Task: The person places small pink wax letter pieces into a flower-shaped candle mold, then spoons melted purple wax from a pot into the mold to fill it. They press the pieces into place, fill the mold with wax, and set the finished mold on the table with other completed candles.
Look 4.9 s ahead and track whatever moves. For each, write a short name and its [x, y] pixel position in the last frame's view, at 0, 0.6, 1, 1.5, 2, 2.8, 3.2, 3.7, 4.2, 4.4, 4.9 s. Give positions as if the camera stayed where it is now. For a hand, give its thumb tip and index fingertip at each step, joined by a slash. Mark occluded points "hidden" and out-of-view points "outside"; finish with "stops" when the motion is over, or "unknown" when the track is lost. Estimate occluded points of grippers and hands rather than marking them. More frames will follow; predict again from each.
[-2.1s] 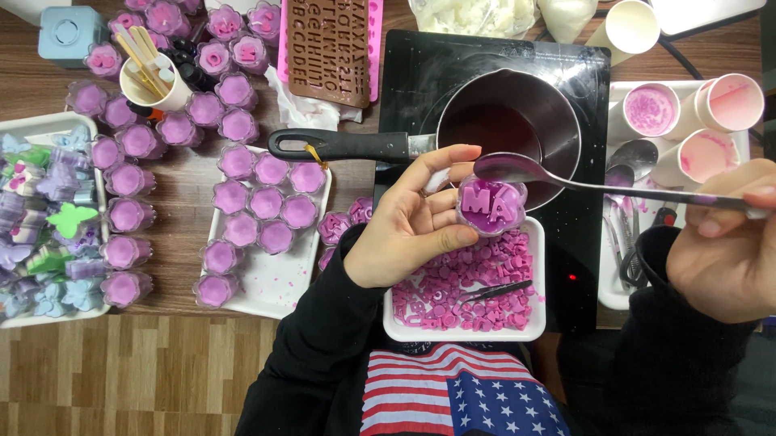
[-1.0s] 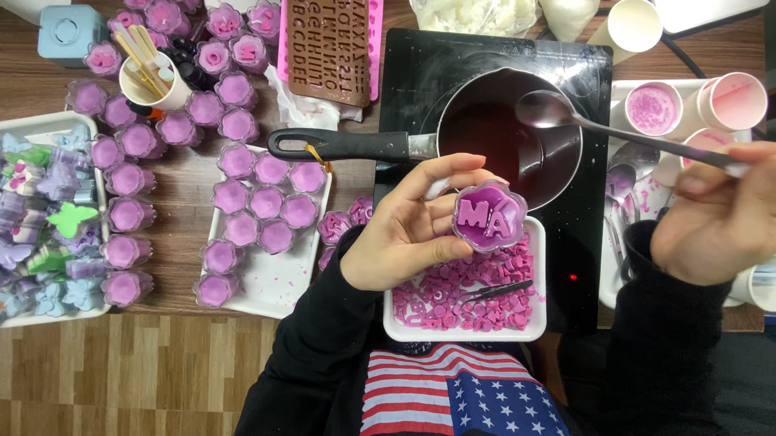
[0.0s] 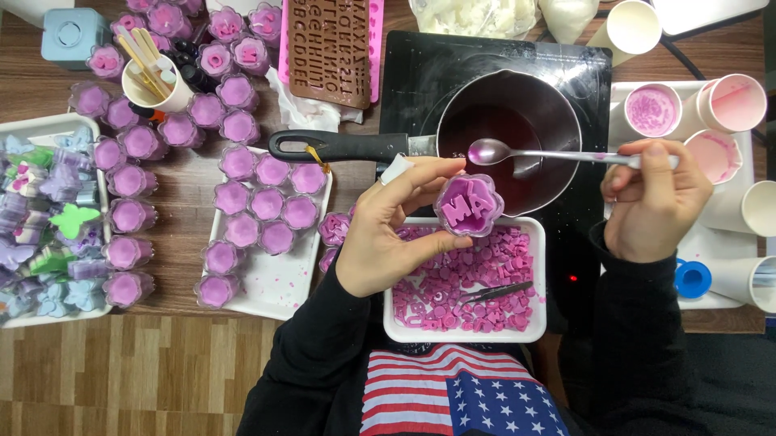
flower-shaped candle with letters MA: [469, 205] [478, 189] [478, 189] [479, 188] [473, 191] [471, 194] [466, 196] [465, 201] [469, 206] [472, 210] [475, 217]
long metal spoon: [570, 155] [620, 155] [614, 179] [602, 215] [649, 187] [635, 157] [621, 156] [571, 161] [563, 160] stops
left hand: [468, 246]/[462, 164] [485, 227]/[467, 155] [484, 226]/[467, 153] [482, 227]/[467, 154] [480, 228]/[464, 156] [476, 229]/[462, 161] [473, 231]/[458, 161] [475, 241]/[462, 165] [476, 250]/[470, 172] [476, 254]/[475, 175] [469, 261]/[474, 181]
right hand: [657, 144]/[630, 159] [772, 172]/[726, 189] [774, 210]/[720, 217] [760, 257]/[724, 254] outside/[738, 251] [772, 208]/[724, 201] [731, 176]/[694, 186] [646, 155]/[622, 171] [635, 152]/[613, 166] [648, 150]/[623, 164] [634, 151]/[611, 163]

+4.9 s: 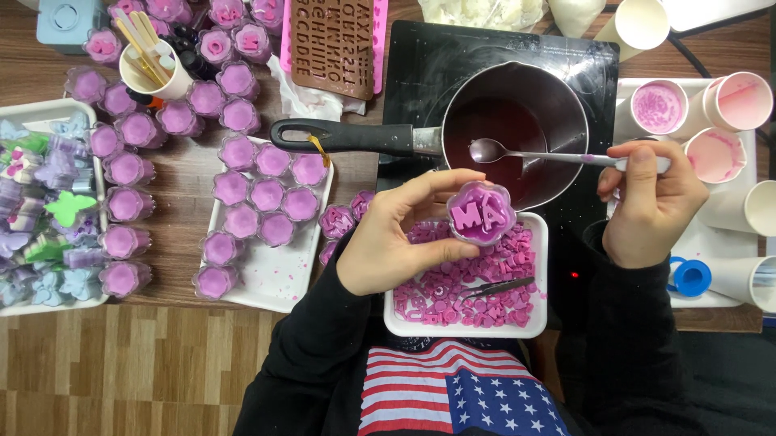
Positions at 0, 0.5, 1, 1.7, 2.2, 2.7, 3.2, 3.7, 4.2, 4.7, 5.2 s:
flower-shaped candle with letters MA: [481, 213] [481, 226] [486, 231] [476, 224] [475, 223] [471, 226] [464, 219] [460, 216] [459, 216] [463, 217] [460, 208]
long metal spoon: [567, 156] [567, 157] [567, 158] [569, 156] [569, 157] [556, 152] [540, 148] [537, 146] [540, 146] stops
left hand: [474, 258]/[481, 176] [470, 268]/[482, 188] [474, 275]/[487, 194] [468, 267]/[481, 188] [468, 263]/[478, 187] [461, 263]/[472, 189] [459, 258]/[464, 185] [459, 256]/[461, 183] [460, 256]/[462, 182] [447, 249]/[458, 189] [458, 239]/[454, 177]
right hand: [642, 150]/[618, 162] [640, 145]/[615, 161] [640, 146]/[616, 162] [637, 150]/[615, 162] [634, 147]/[611, 160] [612, 147]/[597, 154] [600, 150]/[599, 150] [599, 149]/[594, 147] [600, 148]/[595, 146] [599, 149]/[594, 145] [616, 152]/[607, 153]

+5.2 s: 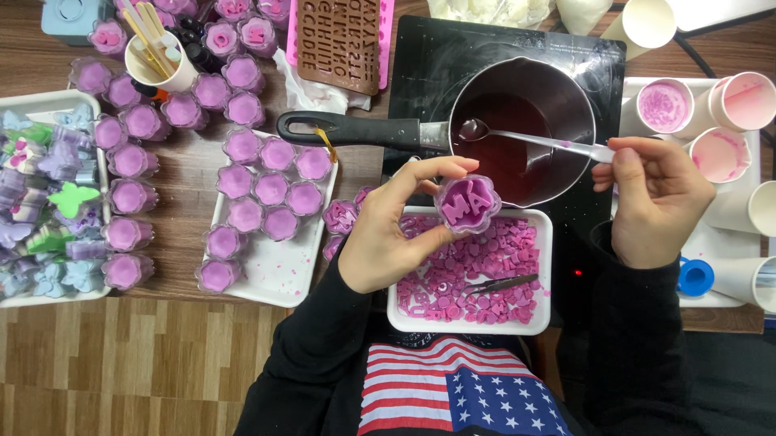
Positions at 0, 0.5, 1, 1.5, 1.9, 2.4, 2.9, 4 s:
flower-shaped candle with letters MA: [468, 202] [466, 191] [462, 195] [468, 190] [475, 190] [479, 178] [478, 177] [477, 193]
long metal spoon: [553, 143] [570, 138] [560, 142] [597, 135] [601, 135] [634, 154] [616, 181] [600, 137]
left hand: [465, 233]/[463, 171] [473, 222]/[471, 155] [463, 215]/[467, 166] [466, 209]/[474, 162] [468, 213]/[480, 158] [483, 215]/[471, 137] [482, 213]/[468, 140] [480, 227]/[473, 157]
right hand: [624, 149]/[615, 150] [663, 153]/[653, 153] [649, 157]/[639, 157] [705, 165]/[694, 165] [711, 166]/[701, 167] [769, 203]/[746, 197] [762, 230]/[740, 217] [712, 171]/[704, 171]

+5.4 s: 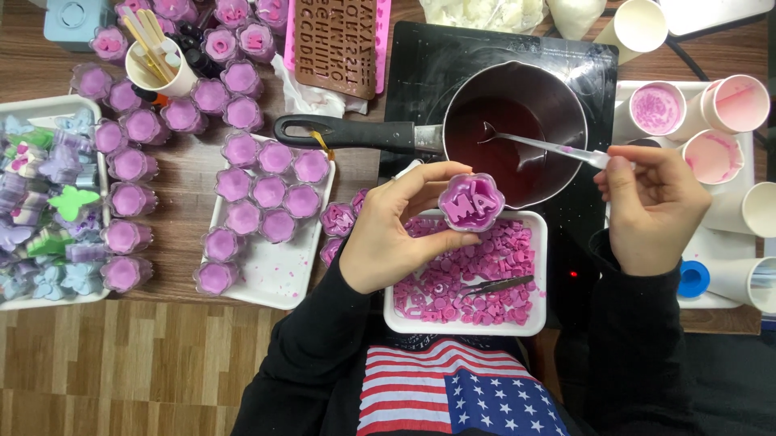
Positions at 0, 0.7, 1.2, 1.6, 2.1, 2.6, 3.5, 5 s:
flower-shaped candle with letters MA: [470, 202] [238, 387] outside [163, 407] [232, 350] [252, 323] [250, 319] [211, 299]
flower-shaped candle with pink letters: [360, 201] [360, 201] [360, 201] [360, 201] [360, 201] [360, 201] [362, 190] [363, 178]
left hand: [474, 244]/[469, 171] [387, 287]/[373, 218] [341, 308]/[312, 244] [340, 312]/[306, 262] [341, 302]/[317, 262] [341, 292]/[323, 257] [353, 293]/[325, 246] [340, 229]/[319, 192]
right hand: [614, 162]/[614, 159] [462, 277]/[468, 224] [341, 324]/[306, 261] [341, 325]/[304, 271] [351, 296]/[328, 259] [370, 248]/[353, 223] [379, 224]/[361, 196] [372, 194]/[359, 161]

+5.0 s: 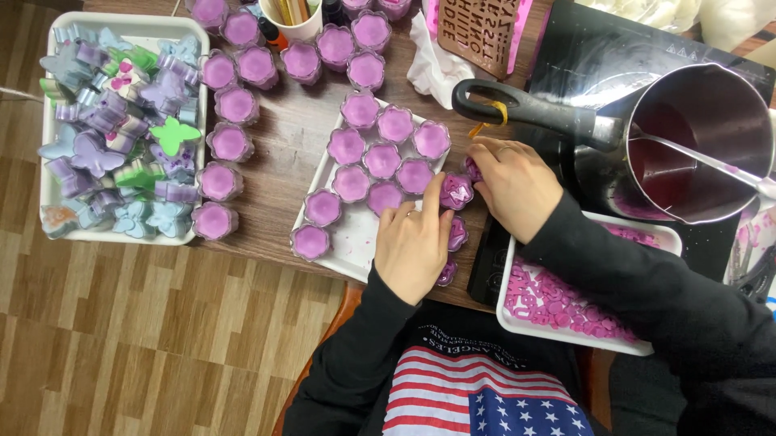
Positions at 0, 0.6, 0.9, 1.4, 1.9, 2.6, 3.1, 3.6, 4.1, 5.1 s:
flower-shaped candle with letters MA: [447, 271] [447, 271] [447, 271] [447, 271] [447, 271] [447, 271] [447, 271] [447, 271] [461, 240] [386, 262]
flower-shaped candle with pink letters: [455, 233] [455, 233] [455, 233] [455, 233] [455, 233] [455, 233] [455, 233] [463, 202] [462, 205] hidden
flower-shaped candle with pink letters: [475, 167] [481, 163] [479, 162] [479, 152] [479, 152] [488, 139] [481, 122] stops
white tray of plain purple candles: [370, 190] [370, 190] [370, 190] [370, 190] [370, 190] [370, 190] [370, 190] [376, 183] [384, 197] [391, 210]
left hand: [451, 214]/[438, 173] [459, 230]/[438, 183] [465, 226]/[445, 175] [448, 290]/[430, 200] [442, 276]/[435, 197] [449, 273]/[439, 194] [446, 274]/[431, 206] [412, 259]/[391, 250] [458, 271]/[438, 216] [413, 272]/[377, 231]
right hand: [479, 184]/[474, 149] [506, 180]/[491, 138] [498, 182]/[482, 136] [476, 229]/[466, 197] [486, 213]/[468, 180] [495, 197]/[489, 173] [491, 197]/[488, 167] [489, 220]/[482, 195] [484, 223]/[462, 191] [472, 218]/[469, 200]

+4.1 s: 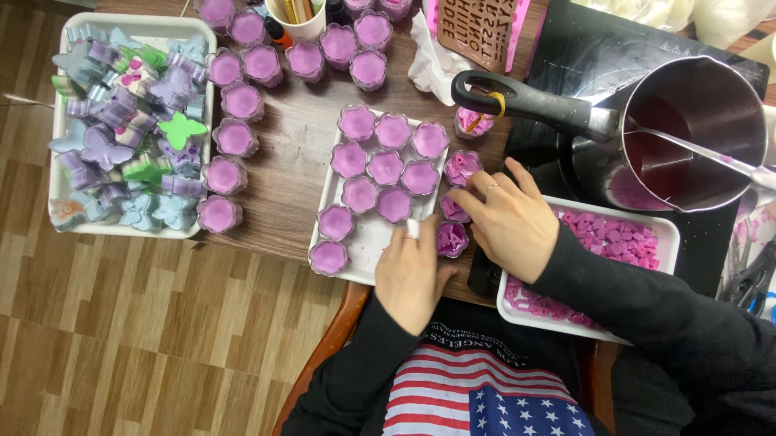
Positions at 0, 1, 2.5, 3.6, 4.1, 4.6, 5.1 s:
flower-shaped candle with letters MA: [451, 239] [367, 269] [296, 172] [297, 164] stops
flower-shaped candle with pink letters: [455, 206] hidden [311, 140] [315, 133] stops
flower-shaped candle with pink letters: [462, 167] [462, 167] [462, 167] hidden [471, 186] [291, 234] [257, 232]
flower-shaped candle with pink letters: [474, 120] [474, 120] [474, 120] hidden [467, 126] [363, 161] [276, 207]
left hand: [451, 271]/[431, 216] [406, 272]/[370, 231] [317, 194]/[264, 154] [476, 174]/[470, 153] [470, 212]/[450, 160] [324, 244]/[272, 211] [283, 236]/[233, 220]
right hand: [476, 223]/[454, 191] [464, 218]/[461, 200] [336, 175]/[308, 127] [487, 135]/[484, 122] [489, 149]/[483, 122] [377, 187]/[358, 130] [295, 225]/[263, 185]

